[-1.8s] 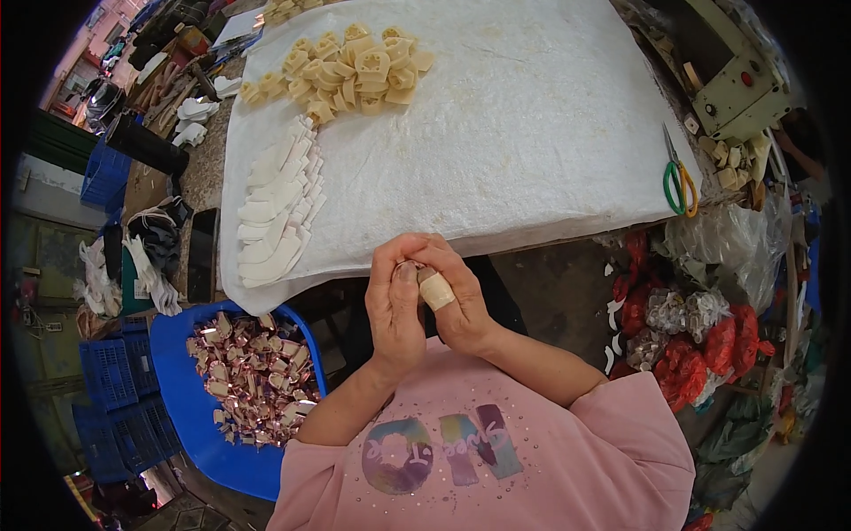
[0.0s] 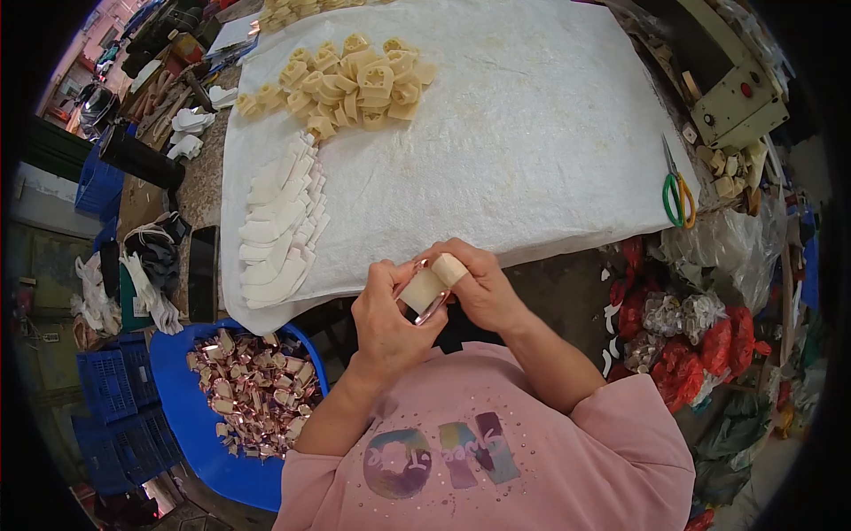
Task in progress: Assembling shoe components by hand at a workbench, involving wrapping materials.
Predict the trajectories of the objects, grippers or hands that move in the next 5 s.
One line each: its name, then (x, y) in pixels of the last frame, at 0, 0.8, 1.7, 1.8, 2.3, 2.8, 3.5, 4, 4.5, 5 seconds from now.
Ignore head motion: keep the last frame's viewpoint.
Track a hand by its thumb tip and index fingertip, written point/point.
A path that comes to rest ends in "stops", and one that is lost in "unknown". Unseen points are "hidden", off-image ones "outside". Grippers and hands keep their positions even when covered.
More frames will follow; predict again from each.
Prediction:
heel block wrapped in pink foil: (422, 292) (308, 283) hidden hidden hidden hidden hidden hidden hidden hidden
beige plastic heel block: hidden hidden hidden hidden hidden hidden hidden hidden (461, 167) (452, 228)
beige plastic heel block: hidden hidden hidden hidden hidden hidden hidden (409, 169) (400, 188) (400, 188)
white-backed pink foil strip: hidden hidden hidden hidden (269, 261) (329, 218) (338, 224) (369, 220) (444, 191) (364, 209)
beige plastic heel block: hidden hidden hidden hidden hidden hidden (408, 140) (417, 145) (422, 153) (419, 156)
left hand: (437, 294)/(407, 271) (322, 286)/(290, 272) (286, 299)/(277, 285) (293, 294)/(285, 278) (306, 275)/(299, 247) (311, 239)/(327, 224) (320, 239)/(340, 220) (350, 227)/(372, 211) (425, 219)/(422, 188) (357, 222)/(376, 213)
right hand: (435, 267)/(416, 268) (371, 242)/(355, 224) (299, 255)/(297, 253) (298, 254)/(296, 252) (344, 192)/(328, 183) (421, 102)/(435, 72) (408, 203)/(384, 159) (427, 197)/(421, 168) (464, 173)/(462, 145) (474, 228)/(454, 207)

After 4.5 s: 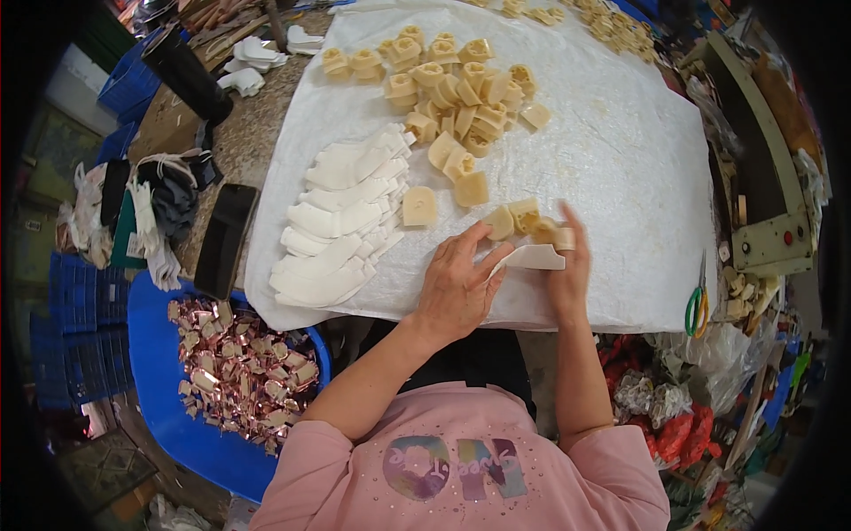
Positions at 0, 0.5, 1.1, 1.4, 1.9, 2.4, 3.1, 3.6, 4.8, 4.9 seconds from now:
beige plastic heel block: (543, 232) (514, 289) (505, 301) (517, 289) (466, 312) (458, 309) (455, 295) (463, 308) (452, 307) (461, 323)
white-backed pink foil strip: (527, 256) (438, 242) (419, 263) (423, 268) (431, 292) (423, 300) (437, 299) (449, 304) (475, 285) (481, 302)
left hand: (496, 274)/(507, 245) (430, 256)/(447, 249) (398, 271)/(428, 267) (404, 278)/(427, 266) (423, 302)/(447, 280) (421, 306)/(446, 280) (433, 307)/(437, 286) (447, 324)/(449, 291) (445, 322)/(447, 322) (457, 333)/(454, 329)
right hand: (544, 239)/(551, 211) (534, 296)/(524, 271) (523, 310)/(506, 286) (514, 304)/(526, 280) (473, 309)/(486, 302) (471, 312)/(475, 302) (473, 316)/(468, 312) (474, 318)/(469, 307) (481, 324)/(480, 303) (495, 315)/(486, 295)

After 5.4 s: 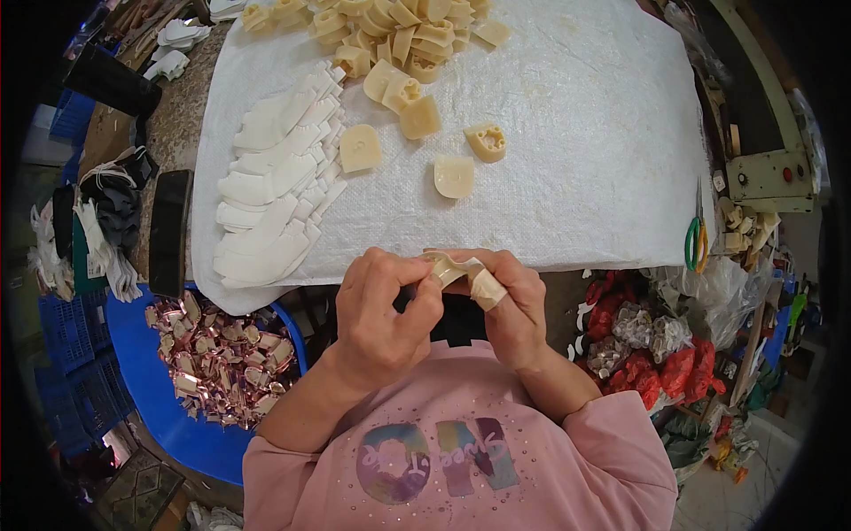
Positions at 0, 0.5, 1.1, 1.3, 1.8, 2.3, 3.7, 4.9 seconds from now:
beige plastic heel block: (449, 269) (442, 287) (426, 266) (429, 258) (427, 258) (418, 279) (407, 272) (425, 282)
white-backed pink foil strip: (452, 259) (456, 289) (434, 250) (434, 243) (442, 267) (407, 265) (392, 260) (426, 259)
left hand: (427, 289)/(428, 284) (428, 291)/(407, 296) (413, 263)/(406, 251) (425, 260)/(416, 253) (430, 276)/(416, 270) (407, 264)/(423, 213) (347, 256)/(392, 197) (436, 290)/(412, 250)
right hand: (480, 275)/(452, 256) (449, 280)/(431, 242) (439, 257)/(427, 235) (439, 256)/(437, 240) (450, 268)/(430, 215) (422, 290)/(417, 242) (440, 255)/(407, 222) (447, 250)/(424, 253)

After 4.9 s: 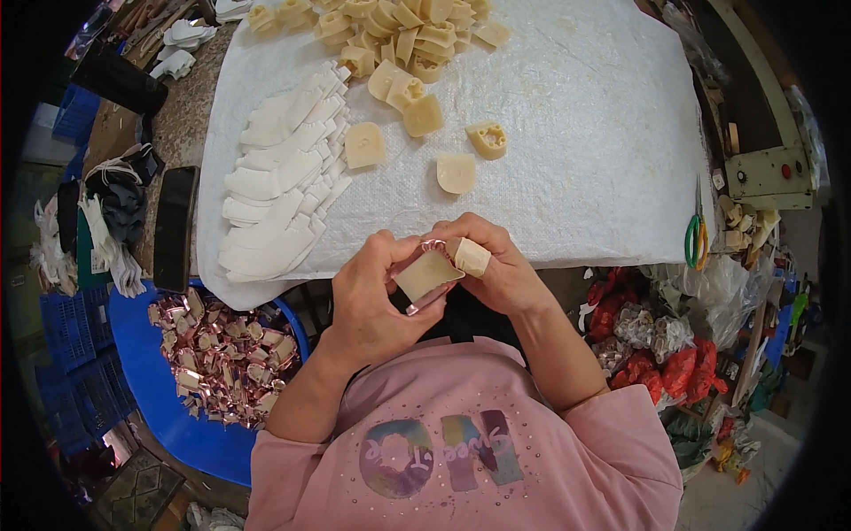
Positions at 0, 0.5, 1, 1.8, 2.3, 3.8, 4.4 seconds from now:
beige plastic heel block: (427, 275) (424, 262) (317, 273) hidden hidden hidden hidden
white-backed pink foil strip: (428, 252) (426, 237) (325, 256) hidden hidden hidden hidden
white-backed pink foil strip: hidden hidden hidden (252, 260) (261, 250) (251, 287) (372, 236)
left hand: (438, 284)/(414, 244) (442, 262)/(407, 242) (332, 277)/(293, 259) (270, 281)/(225, 226) (271, 282)/(234, 223) (244, 267)/(224, 241) (385, 264)/(388, 238)
right hand: (448, 243)/(426, 246) (442, 233)/(412, 225) (380, 237)/(361, 213) (287, 256)/(280, 249) (310, 254)/(284, 247) (283, 274)/(266, 273) (404, 255)/(404, 230)

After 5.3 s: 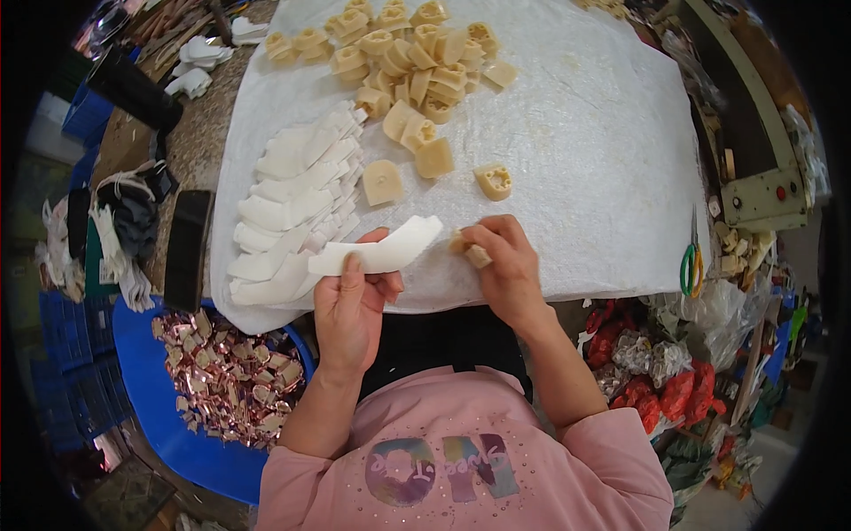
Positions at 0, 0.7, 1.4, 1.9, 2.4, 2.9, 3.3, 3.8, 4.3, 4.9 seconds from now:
beige plastic heel block: (461, 243) (435, 307) (427, 279) (433, 279) (437, 296) (416, 283) (424, 302) (442, 289) (453, 319) (443, 295)
white-backed pink foil strip: (378, 254) (392, 289) (397, 275) (420, 279) (432, 298) (408, 307) (444, 274) (443, 278) (466, 319) (451, 276)
left hand: (352, 258)/(381, 235) (388, 291)/(421, 268) (380, 281)/(394, 261) (421, 292)/(422, 272) (436, 297)/(428, 289) (412, 298)/(414, 295) (422, 313)/(420, 312) (433, 308)/(438, 304) (440, 319)/(429, 329) (436, 296)/(428, 281)
right hand: (480, 258)/(466, 233) (445, 301)/(449, 291) (448, 288)/(442, 279) (451, 299)/(441, 295) (451, 306)/(440, 299) (442, 302)/(432, 285) (472, 286)/(454, 270) (466, 296)/(447, 278) (462, 315)/(446, 278) (457, 287)/(448, 270)

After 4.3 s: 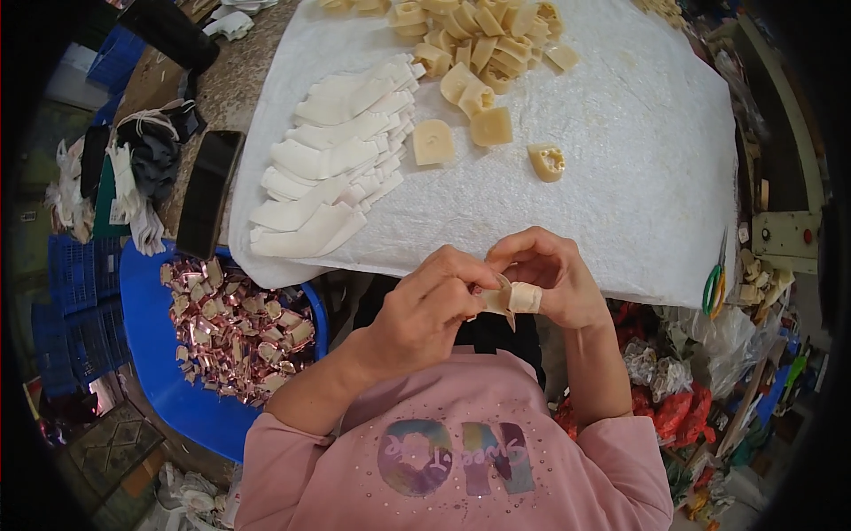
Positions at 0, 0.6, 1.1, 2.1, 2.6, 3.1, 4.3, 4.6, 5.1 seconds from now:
beige plastic heel block: (496, 297) (491, 269) (487, 274) (486, 283) (464, 265) (473, 258) stops
white-backed pink foil strip: (508, 300) (500, 251) (486, 265) (473, 268) (455, 244) (459, 247) (476, 245) (463, 250) (478, 237)
left hand: (478, 296)/(467, 305) (479, 270)/(471, 253) (483, 277)/(471, 265) (465, 282)/(479, 213) (445, 253)/(446, 196) (476, 273)/(466, 200) (459, 283)/(461, 234) (466, 286)/(470, 244) (498, 274)/(464, 254)
right hand: (502, 294)/(489, 254) (503, 264)/(494, 244) (491, 277)/(497, 257) (488, 252)/(468, 240) (469, 276)/(451, 243) (504, 242)/(462, 230) (500, 244)/(486, 237) (487, 257)/(480, 256) (499, 235)/(468, 230)

